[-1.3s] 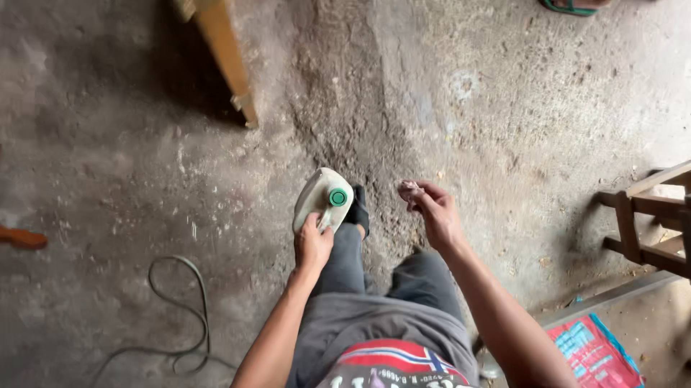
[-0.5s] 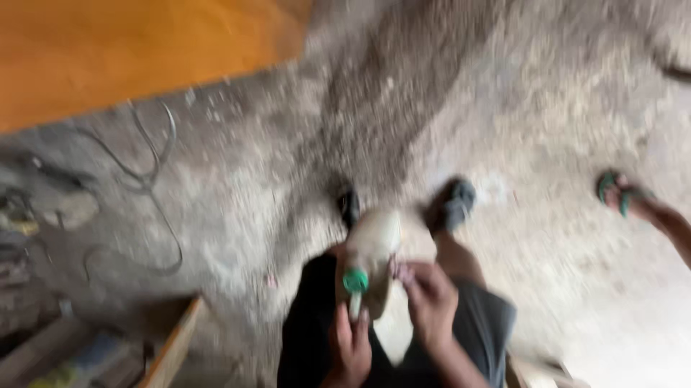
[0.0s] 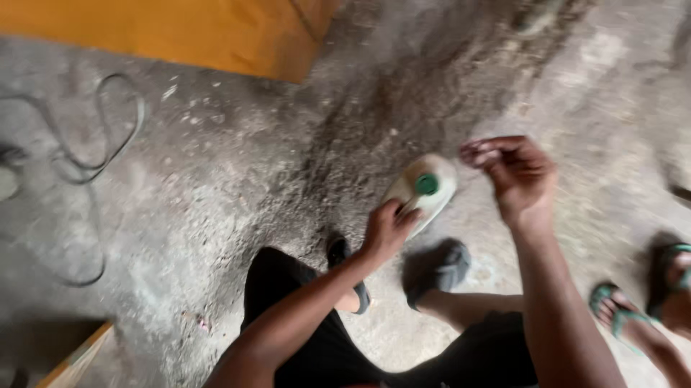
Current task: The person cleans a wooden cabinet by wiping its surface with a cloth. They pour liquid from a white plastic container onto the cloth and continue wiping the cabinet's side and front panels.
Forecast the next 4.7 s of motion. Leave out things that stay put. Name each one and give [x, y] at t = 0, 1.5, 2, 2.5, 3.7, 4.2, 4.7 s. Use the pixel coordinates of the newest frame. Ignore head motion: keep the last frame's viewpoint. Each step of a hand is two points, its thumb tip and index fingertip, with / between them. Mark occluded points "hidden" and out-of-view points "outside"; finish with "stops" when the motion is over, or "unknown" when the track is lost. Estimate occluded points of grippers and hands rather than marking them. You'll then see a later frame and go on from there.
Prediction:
white plastic jug: [421, 194] [418, 154] [420, 163] [394, 149] [327, 142] [428, 168] [454, 155]
green screw cap: [426, 184] [419, 123] [420, 132] [376, 140] hidden [407, 126] [442, 109]
small pink cloth: [476, 155] [441, 112] [436, 110] [442, 112] hidden [452, 117] [542, 91]
left hand: [419, 212]/[406, 215] [436, 128]/[414, 120] [431, 141]/[416, 130] [384, 136]/[378, 135] [428, 109]/[416, 111] [426, 119]/[403, 128] [466, 105]/[439, 115]
right hand: [483, 156]/[484, 151] [442, 112]/[444, 105] [439, 114]/[440, 104] [450, 98]/[439, 106] [421, 118]/[418, 108] [453, 115]/[451, 108] [556, 81]/[549, 80]

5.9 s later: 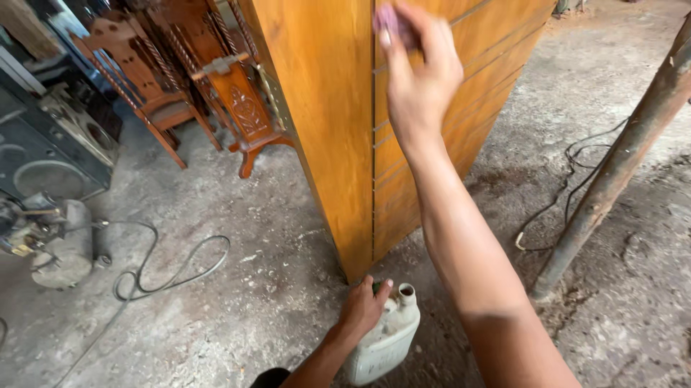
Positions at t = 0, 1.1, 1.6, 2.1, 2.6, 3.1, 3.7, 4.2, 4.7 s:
white plastic jug: [385, 338] [379, 326] [380, 316] [385, 319] [385, 318] [385, 329] [333, 342] [337, 334] [323, 309]
green screw cap: [377, 287] [366, 282] [366, 275] [368, 280] [371, 281] [368, 285] hidden hidden hidden
small pink cloth: [391, 24] [361, 133] [406, 49] outside outside [384, 59] [369, 110] [369, 126] [371, 208]
left hand: [390, 282]/[374, 283] [378, 275]/[365, 281] [378, 271]/[366, 283] [381, 273]/[369, 283] [384, 273]/[371, 285] [382, 277]/[368, 282] [331, 289]/[323, 303] [329, 276]/[323, 293] [306, 268]/[298, 277]
right hand: [388, 37]/[399, 12] [366, 117]/[371, 122] [411, 23]/[413, 13] outside outside [393, 71]/[399, 70] [366, 138]/[368, 133] [365, 143]/[369, 135] [372, 205]/[372, 201]

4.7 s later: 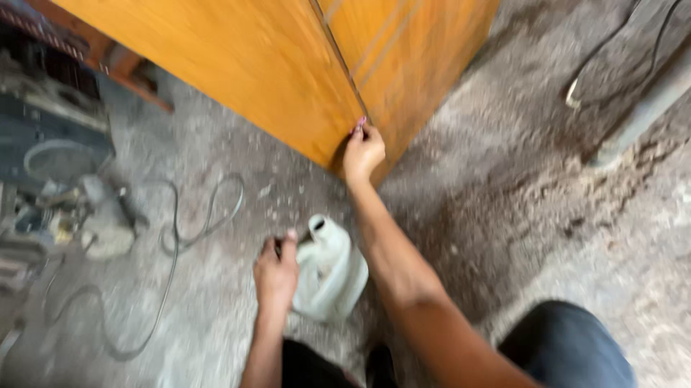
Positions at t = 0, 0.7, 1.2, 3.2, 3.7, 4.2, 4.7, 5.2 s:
white plastic jug: [327, 273] [336, 255] [335, 262] [349, 262] [344, 277] [332, 271] [339, 267] [335, 260]
small pink cloth: [360, 126] [340, 102] [345, 96] hidden hidden [305, 130] [323, 166] [337, 171]
left hand: [292, 232]/[289, 242] [325, 223]/[323, 231] [325, 222]/[324, 233] [328, 226]/[327, 236] [326, 231]/[326, 239] [322, 229]/[324, 239] stops
right hand: [360, 121]/[360, 116] [341, 130]/[343, 122] [336, 120]/[338, 108] unknown

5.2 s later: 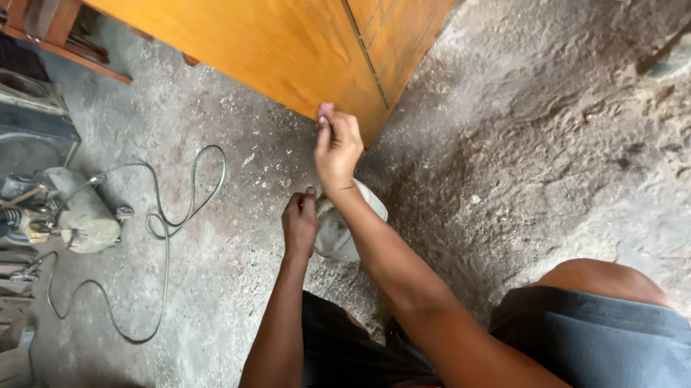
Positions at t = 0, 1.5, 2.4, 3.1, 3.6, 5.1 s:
white plastic jug: [339, 228] [343, 218] [347, 219] [351, 216] [360, 215] [231, 303]
small pink cloth: [325, 111] [356, 58] [352, 35] [359, 75] [384, 117] [243, 233]
left hand: [311, 193]/[317, 204] [307, 186]/[313, 194] [317, 185]/[323, 196] [324, 179]/[329, 192] [324, 182]/[325, 192] [219, 230]/[214, 246]
right hand: [317, 105]/[316, 94] [351, 53]/[351, 39] [349, 41]/[347, 25] [354, 75]/[353, 62] [382, 110]/[379, 106] [252, 249]/[242, 238]

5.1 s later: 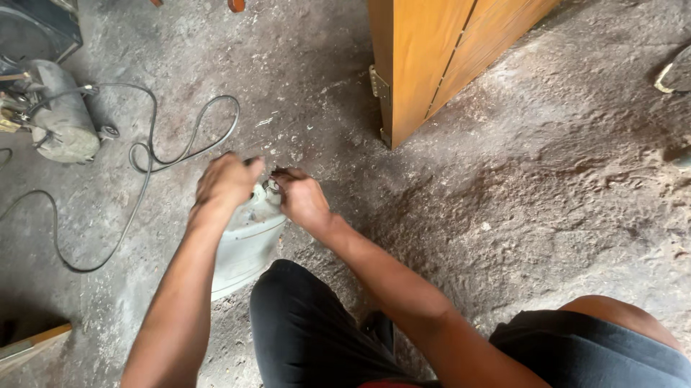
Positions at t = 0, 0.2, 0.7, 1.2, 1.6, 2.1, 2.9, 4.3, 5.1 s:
white plastic jug: [244, 241] [275, 221] [313, 211] [359, 203] [368, 228] [366, 213] [367, 211] [378, 210] [405, 216]
small pink cloth: [278, 176] [277, 171] [337, 157] [430, 94] [420, 81] [407, 41] [408, 22] [471, 33] [510, 11]
left hand: [258, 164]/[244, 179] [234, 176]/[241, 188] [295, 160]/[286, 171] [333, 154]/[323, 170] [357, 170]/[346, 185] [358, 165]/[347, 177] [361, 161]/[351, 176] [371, 162]/[362, 174] [401, 158]/[389, 171]
right hand: [281, 195]/[275, 180] [279, 190]/[274, 184] [344, 157]/[338, 154] [433, 102]/[435, 92] [416, 71]/[422, 59] [414, 70]/[423, 52] [410, 68]/[416, 45] [469, 27]/[474, 14] [512, 5]/outside

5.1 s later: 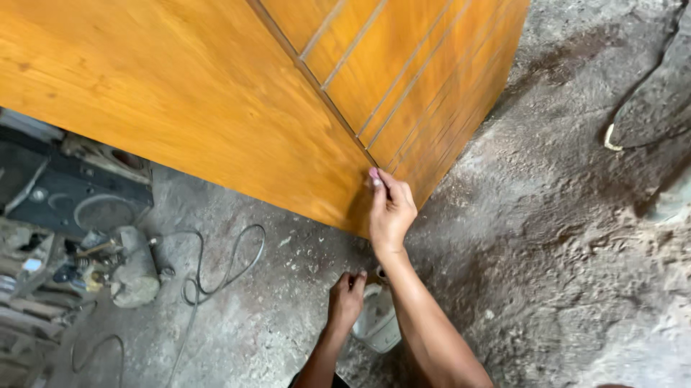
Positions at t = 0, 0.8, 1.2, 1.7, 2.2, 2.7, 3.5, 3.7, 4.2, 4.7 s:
white plastic jug: [378, 317] [375, 311] [393, 297] [396, 293] [397, 290] [403, 288] [408, 282] [410, 282] [406, 277] [404, 275]
small pink cloth: [374, 175] outside outside outside [308, 132] outside outside hidden outside outside
left hand: [362, 267]/[359, 278] [331, 254]/[331, 272] [351, 235]/[353, 253] [360, 236]/[362, 251] [365, 231]/[360, 243] [368, 227]/[361, 238] [376, 219]/[370, 232] [377, 222]/[373, 235] [375, 220]/[366, 230] [375, 218]/[368, 230]
right hand: [374, 170]/[377, 161] outside outside outside [312, 116]/[315, 118] outside outside unknown

